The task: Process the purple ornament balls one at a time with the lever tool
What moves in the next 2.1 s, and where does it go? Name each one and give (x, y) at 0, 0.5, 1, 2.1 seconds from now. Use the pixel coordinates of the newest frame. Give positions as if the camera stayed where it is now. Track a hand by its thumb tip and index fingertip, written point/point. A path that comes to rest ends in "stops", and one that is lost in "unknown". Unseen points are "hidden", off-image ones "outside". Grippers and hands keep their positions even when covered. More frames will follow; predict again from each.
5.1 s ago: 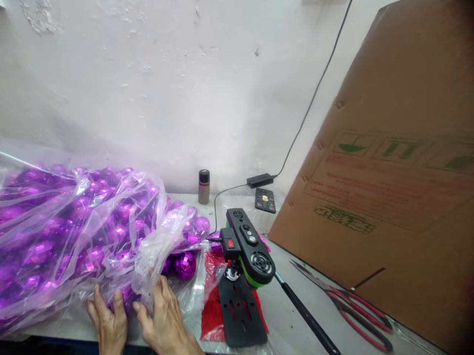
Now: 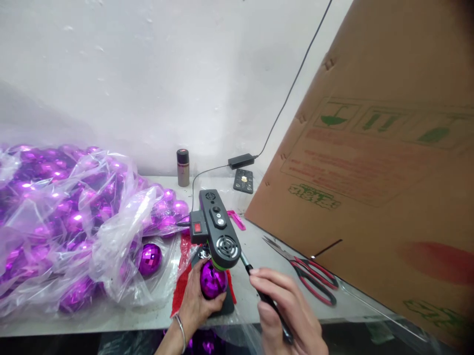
right hand: (258, 301)/(247, 284) (268, 301)/(251, 323) (262, 304)/(246, 320) (262, 311)/(240, 328)

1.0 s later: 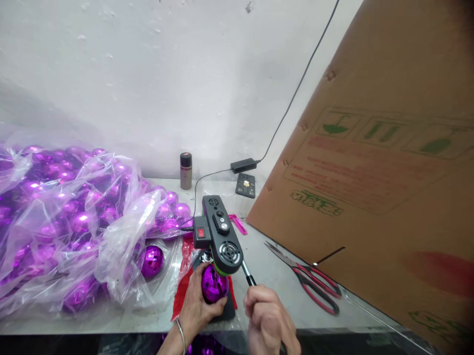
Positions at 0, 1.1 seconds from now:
right hand: (264, 310)/(247, 326) (263, 317)/(241, 334)

